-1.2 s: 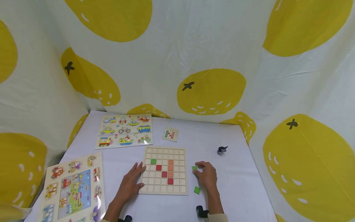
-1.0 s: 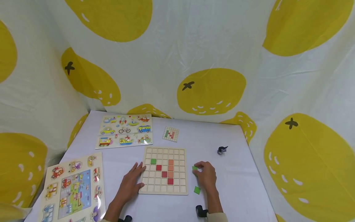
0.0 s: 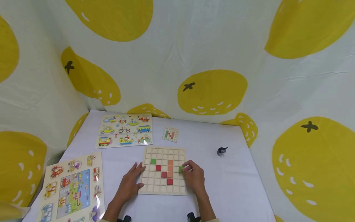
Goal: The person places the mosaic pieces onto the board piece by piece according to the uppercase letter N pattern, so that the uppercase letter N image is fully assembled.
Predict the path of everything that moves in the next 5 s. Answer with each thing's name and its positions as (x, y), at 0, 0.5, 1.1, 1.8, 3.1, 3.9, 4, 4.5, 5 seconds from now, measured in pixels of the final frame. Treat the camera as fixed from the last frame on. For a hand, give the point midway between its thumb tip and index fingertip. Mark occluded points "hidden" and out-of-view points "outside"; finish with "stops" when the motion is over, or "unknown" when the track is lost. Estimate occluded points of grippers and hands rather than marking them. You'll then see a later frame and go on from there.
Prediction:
green square mosaic tile: (181, 170) (162, 172) (153, 168) stops
green square mosaic tile: hidden (199, 176) (199, 176) (199, 176) (199, 176) (198, 175) (198, 175) (187, 175) (169, 178)
right hand: (186, 168) (168, 171) (158, 168) (158, 169) (202, 177) (202, 176) (201, 176) (192, 175) (174, 177)

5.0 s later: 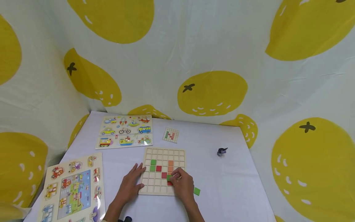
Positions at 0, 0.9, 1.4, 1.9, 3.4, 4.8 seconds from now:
green square mosaic tile: (169, 178) (152, 175) stops
green square mosaic tile: (197, 191) (197, 191) (197, 191) (197, 191) (195, 191) (156, 183)
right hand: (174, 177) (157, 173) (156, 175) (164, 174) (198, 192) (162, 183)

